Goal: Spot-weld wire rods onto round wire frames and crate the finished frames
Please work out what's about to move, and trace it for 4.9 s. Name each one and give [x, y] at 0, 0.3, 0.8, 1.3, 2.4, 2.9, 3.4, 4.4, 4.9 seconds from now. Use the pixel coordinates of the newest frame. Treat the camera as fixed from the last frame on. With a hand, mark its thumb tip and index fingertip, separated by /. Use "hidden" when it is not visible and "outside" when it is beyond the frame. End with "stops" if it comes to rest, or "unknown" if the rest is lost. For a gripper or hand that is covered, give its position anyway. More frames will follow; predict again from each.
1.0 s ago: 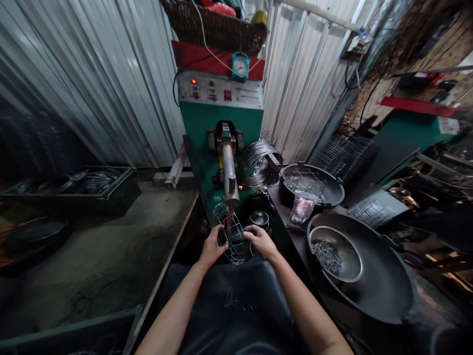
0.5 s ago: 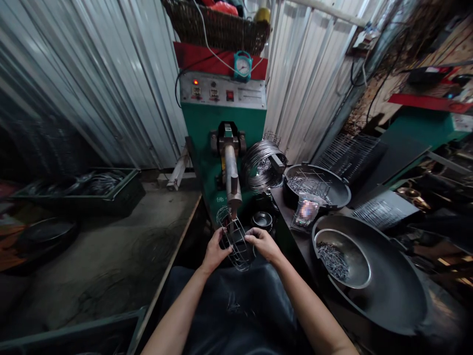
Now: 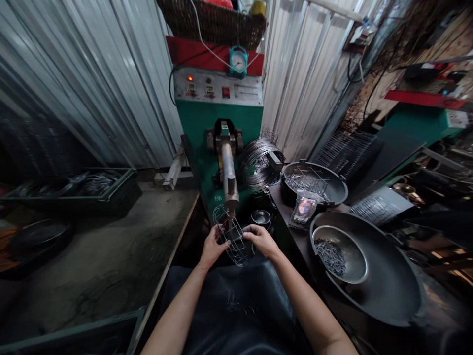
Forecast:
round wire rack with raised rim: [231, 236] [232, 234] [233, 235] [232, 235] outside hidden hidden hidden hidden
left hand: [232, 241]/[224, 226] [231, 239]/[224, 225] [230, 236]/[223, 223] [230, 237]/[222, 223] outside unknown
right hand: [243, 235]/[242, 234] [244, 235]/[244, 235] [241, 226]/[240, 226] [263, 253]/[261, 251] unknown

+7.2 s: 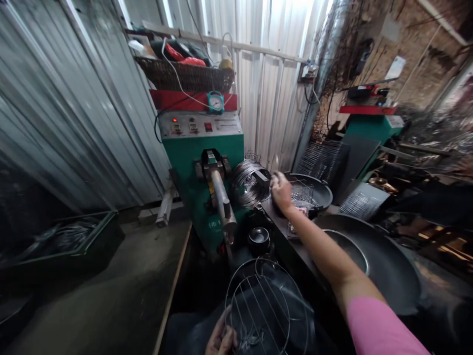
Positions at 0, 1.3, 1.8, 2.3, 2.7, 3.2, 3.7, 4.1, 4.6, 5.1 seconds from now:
round wire grid frame: [259, 314] [268, 306] [257, 305] [249, 309] [249, 313] [245, 286] [235, 262] [233, 255] stops
plain wire ring: [276, 172] [274, 291] [254, 295] [245, 303] [247, 303] [245, 276] [234, 254] [232, 248] stops
left hand: [229, 328]/[230, 306] [237, 285]/[240, 289] [241, 290]/[245, 292] [234, 308]/[244, 294] [240, 332]/[243, 318] [236, 298]/[238, 295] [225, 272]/[227, 269] [223, 262]/[225, 260] stops
right hand: [273, 176]/[271, 171] [281, 332]/[274, 302] [270, 310]/[264, 308] [257, 308]/[254, 307] [256, 298]/[257, 301] [253, 278]/[253, 279] [239, 253]/[241, 257] [236, 243]/[239, 249] [235, 240]/[238, 244] [240, 241]/[241, 240]

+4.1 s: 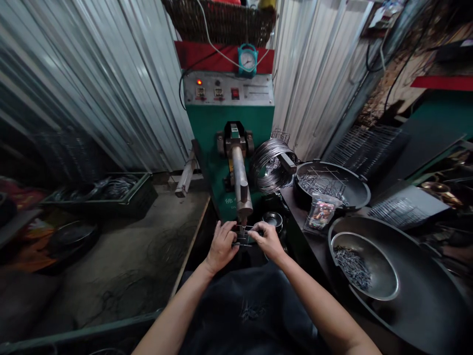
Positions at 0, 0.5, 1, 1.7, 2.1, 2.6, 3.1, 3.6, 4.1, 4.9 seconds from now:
round wire grid frame: [245, 240] [246, 237] [246, 238] [244, 241] [243, 241] [243, 241] [244, 242] [246, 245] [248, 246] [235, 252]
plain wire ring: [245, 233] [246, 230] [245, 231] [245, 234] [244, 236] [244, 237] [245, 238] [247, 241] [249, 242] [235, 245]
left hand: [234, 244]/[236, 242] [234, 241]/[236, 239] [234, 240]/[235, 239] [267, 259]/[252, 244] [264, 257]/[255, 247] [266, 259]/[259, 256] [265, 257]/[260, 255] [265, 264]/[259, 259] [266, 262]/[258, 252] [243, 257]/[236, 255]
right hand: [249, 230]/[252, 236] [249, 226]/[251, 230] [254, 228]/[254, 227] [274, 238]/[273, 235] [268, 243]/[272, 246] [267, 246]/[270, 247] [265, 247]/[271, 248] [352, 273]/[349, 262] [372, 290]/[379, 296] [325, 266]/[320, 256]

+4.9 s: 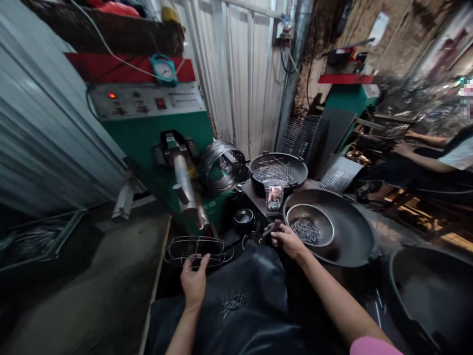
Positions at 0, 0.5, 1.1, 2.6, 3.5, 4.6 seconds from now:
round wire grid frame: [198, 253] [200, 254] [209, 249] [198, 243] [207, 242] [204, 240]
plain wire ring: [197, 248] [199, 249] [209, 244] [197, 237] [207, 236] [203, 235]
small dark metal bar tool: [269, 229] [265, 228] [252, 224] [219, 227] [236, 223] [240, 219]
left hand: [207, 255]/[201, 256] [208, 256]/[202, 257] [216, 256]/[210, 255] [209, 243]/[205, 245] [203, 244]/[199, 247] [191, 241]/[188, 245]
right hand: [272, 233]/[270, 228] [260, 229]/[260, 226] [246, 231]/[245, 226] [213, 231]/[213, 228] [227, 230]/[228, 225] [234, 223]/[236, 220]

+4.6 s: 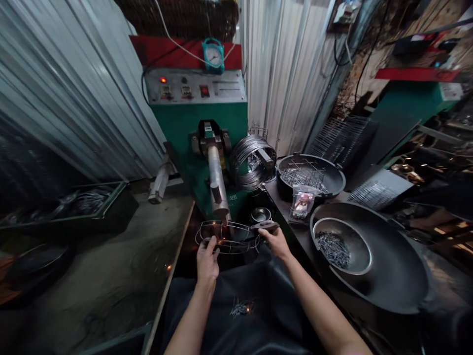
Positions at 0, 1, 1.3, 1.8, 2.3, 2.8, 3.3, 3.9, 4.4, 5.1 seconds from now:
round wire grid frame: [227, 240] [221, 248] [221, 243] [225, 243] [230, 242] [224, 246] [224, 249] [225, 245] [223, 242] [216, 247]
plain wire ring: [227, 234] [221, 242] [221, 237] [226, 236] [230, 236] [224, 240] [224, 242] [224, 237] [223, 237] [216, 241]
small dark metal bar tool: [266, 226] [244, 230] [241, 224] [268, 219] [269, 233] [246, 231] [244, 231] [239, 222] [263, 225] [247, 234]
left hand: [214, 237]/[210, 240] [201, 247]/[203, 252] [201, 243]/[203, 248] [210, 248]/[207, 246] unknown
right hand: [260, 230]/[261, 226] [237, 234]/[237, 231] [234, 229]/[235, 226] [255, 222]/[257, 218] [261, 236]/[262, 232] [240, 234]/[240, 230] [236, 233]/[238, 230] [230, 226]/[233, 223] [257, 229]/[260, 226] [239, 239]/[240, 234]

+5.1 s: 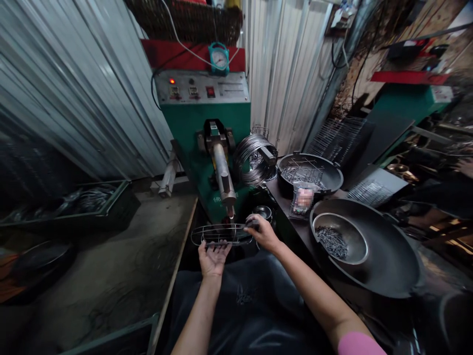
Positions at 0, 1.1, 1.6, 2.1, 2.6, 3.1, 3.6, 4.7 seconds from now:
round wire grid frame: [222, 237] [232, 231] [232, 230] [238, 231] [243, 234] [240, 239] [236, 237] [234, 244]
plain wire ring: [222, 232] [231, 225] [233, 226] [238, 226] [243, 229] [241, 234] [236, 231] [233, 239]
small dark metal bar tool: [252, 224] [249, 211] [248, 212] [269, 215] [263, 220] [240, 215] [247, 218] [275, 234]
left hand: [204, 240]/[211, 244] [220, 239]/[225, 242] [245, 240]/[229, 234] [242, 238]/[224, 233] [240, 238]/[227, 234] [235, 243]/[224, 239] [233, 241]/[220, 238] [231, 248]/[219, 246]
right hand: [244, 228]/[245, 225] [241, 216]/[244, 215] [241, 220]/[243, 216] [265, 217]/[265, 214] [257, 227]/[257, 224] [239, 230]/[239, 222] [242, 225]/[244, 221] [272, 239]/[271, 235]

